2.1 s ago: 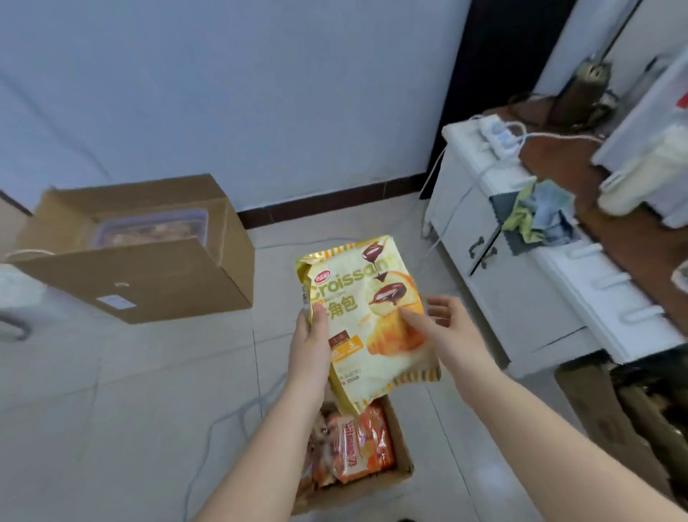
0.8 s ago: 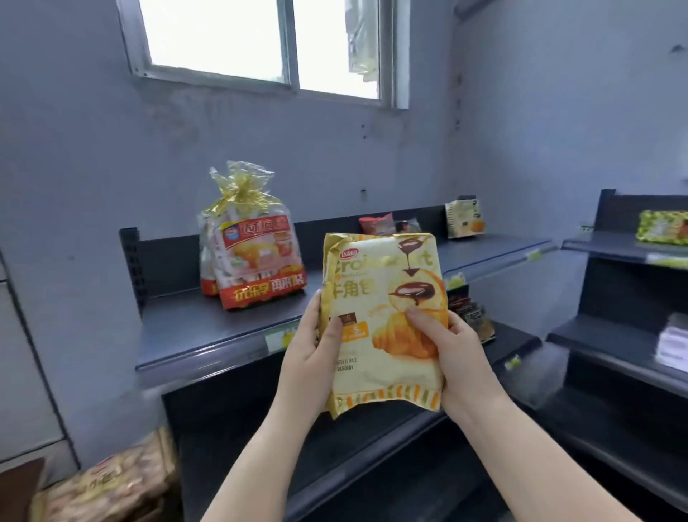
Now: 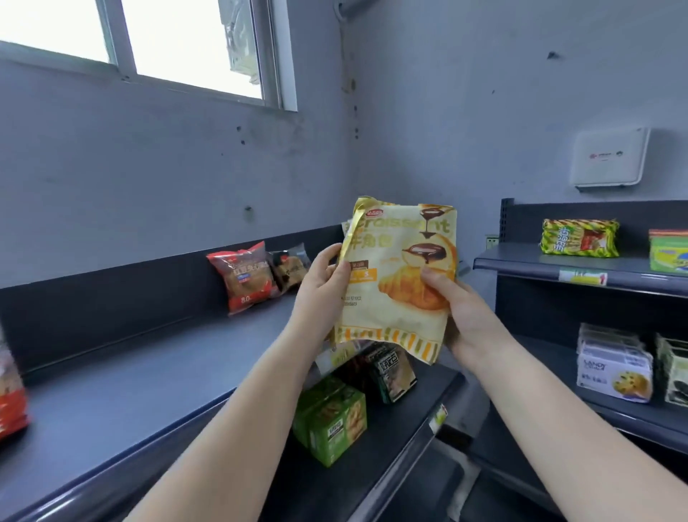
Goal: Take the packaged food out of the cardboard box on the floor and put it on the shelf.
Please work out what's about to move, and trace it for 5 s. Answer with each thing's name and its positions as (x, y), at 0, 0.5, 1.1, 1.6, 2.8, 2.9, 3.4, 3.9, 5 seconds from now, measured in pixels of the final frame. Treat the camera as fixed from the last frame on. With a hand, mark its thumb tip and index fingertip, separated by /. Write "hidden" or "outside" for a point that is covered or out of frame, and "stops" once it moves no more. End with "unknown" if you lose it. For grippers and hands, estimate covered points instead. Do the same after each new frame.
yellow croissant pack: (398, 278) (402, 238) (395, 219) (380, 227) (379, 247) (377, 247) (377, 247) hidden hidden
left hand: (348, 258)/(348, 243) (376, 283)/(389, 228) (392, 217)/(384, 205) (380, 219)/(363, 217) (366, 236)/(359, 232) (364, 221)/(359, 220) (305, 251)/(296, 253) outside unknown
right hand: (419, 270)/(411, 268) (406, 226)/(400, 228) (401, 218)/(406, 190) (400, 216)/(402, 212) (393, 238)/(400, 218) (397, 225)/(405, 208) (327, 240)/(318, 239) (139, 518)/(101, 516) unknown

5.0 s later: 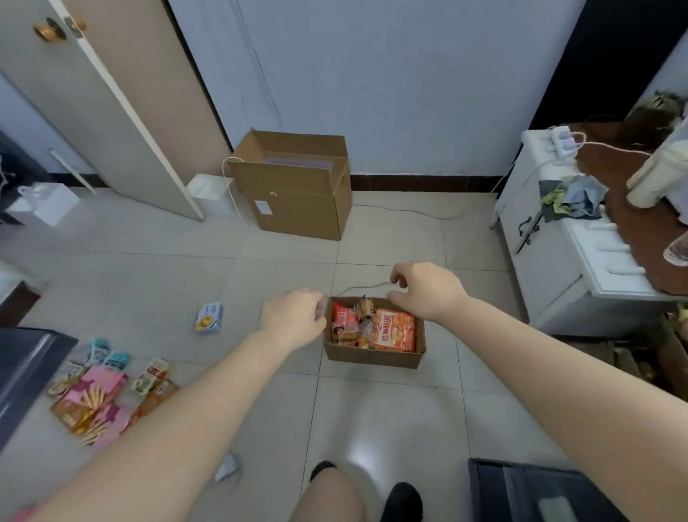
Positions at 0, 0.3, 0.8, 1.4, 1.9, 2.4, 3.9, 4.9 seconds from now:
clear-wrapped toast bread pack: hidden (347, 337) (347, 337) (348, 338) (354, 326) (357, 235) outside hidden
clear-wrapped toast bread pack: (365, 308) (365, 308) (365, 308) (364, 309) (379, 307) (392, 218) hidden hidden
left hand: (321, 305)/(320, 302) (310, 282)/(309, 277) (329, 298)/(327, 296) (343, 335)/(335, 322) (341, 312)/(344, 316) (342, 218)/(342, 225) unknown
right hand: (387, 287)/(391, 275) (363, 274)/(366, 266) (363, 293)/(373, 289) (356, 313)/(371, 305) (376, 302)/(382, 301) (395, 209)/(388, 220) unknown

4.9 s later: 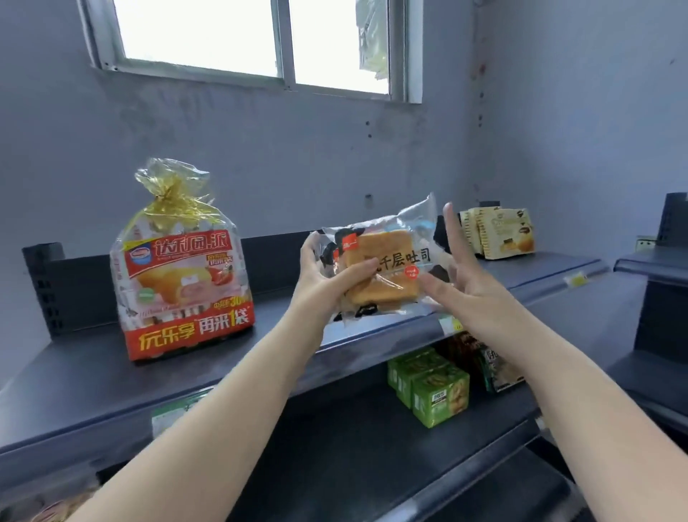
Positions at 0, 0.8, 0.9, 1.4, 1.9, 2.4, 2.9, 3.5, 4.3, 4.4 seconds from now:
clear-wrapped toast bread pack: (382, 266) (431, 232) (437, 234) (434, 251) (440, 254) (456, 251) hidden hidden hidden hidden
left hand: (385, 265)/(331, 227) (438, 228)/(398, 209) (447, 232)/(405, 213) (449, 251)/(406, 242) (439, 255)/(413, 247) (413, 237)/(400, 219) (286, 355)/(242, 380) unknown
right hand: (413, 270)/(444, 195) (433, 243)/(448, 203) (441, 244)/(449, 204) (438, 262)/(435, 234) (442, 259)/(439, 244) (442, 231)/(438, 208) (305, 342)/(284, 328) unknown

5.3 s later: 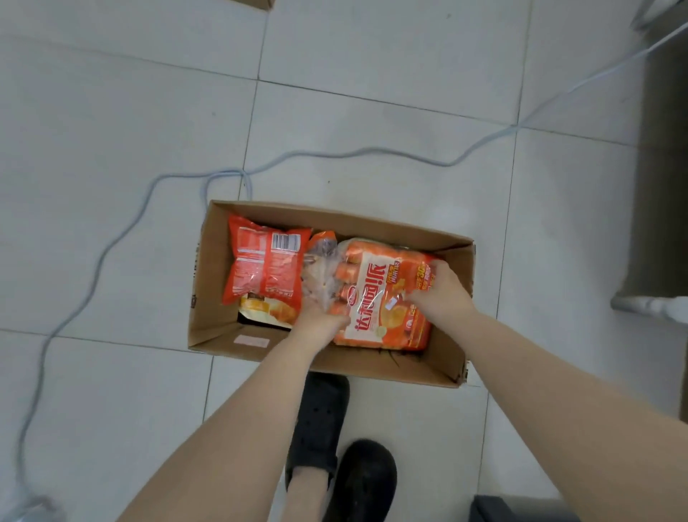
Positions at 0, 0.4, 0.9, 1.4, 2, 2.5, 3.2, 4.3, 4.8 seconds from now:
large orange Daliyuan pie bag: (382, 298) (384, 294) (386, 236) hidden hidden hidden hidden hidden hidden
left hand: (350, 313)/(323, 294) (366, 309)/(319, 292) (329, 231)/(272, 137) unknown
right hand: (402, 292)/(423, 263) (399, 288)/(427, 258) (454, 236)/(461, 156) unknown

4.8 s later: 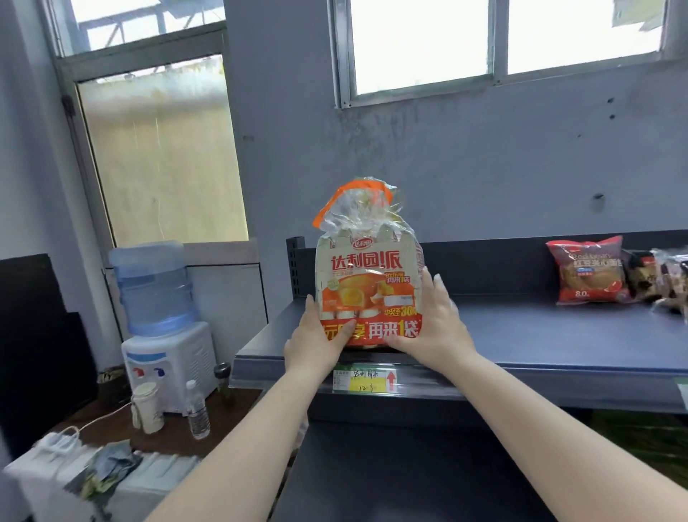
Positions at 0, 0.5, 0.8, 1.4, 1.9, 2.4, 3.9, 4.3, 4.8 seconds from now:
left hand: (361, 312)/(321, 293) (253, 336)/(256, 323) (39, 460)/(52, 452) outside outside outside outside outside outside
right hand: (378, 333)/(418, 266) (281, 332)/(284, 319) (99, 440)/(105, 427) outside outside outside outside outside outside

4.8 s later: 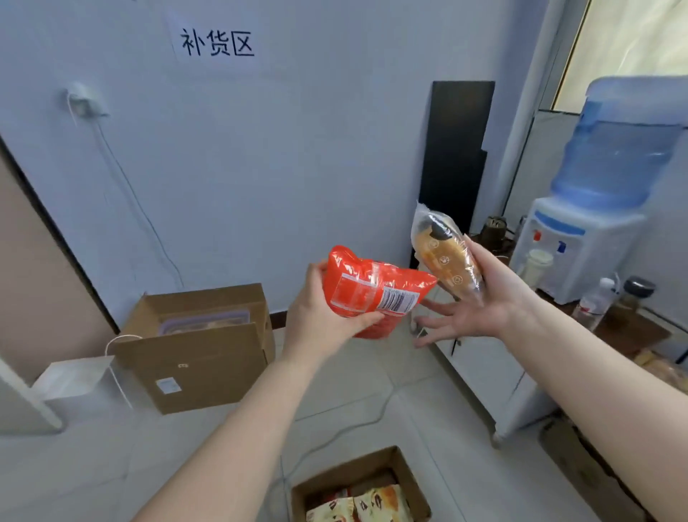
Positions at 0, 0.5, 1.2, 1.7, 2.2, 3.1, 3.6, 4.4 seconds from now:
red bean bread pack: (372, 293) (656, 303) outside hidden hidden hidden hidden hidden
clear-wrapped toast bread pack: (446, 255) (687, 235) outside hidden hidden hidden hidden hidden
left hand: (383, 314)/(338, 263) (588, 348)/(642, 201) outside unknown
right hand: (447, 236)/(419, 275) outside/(628, 233) outside unknown

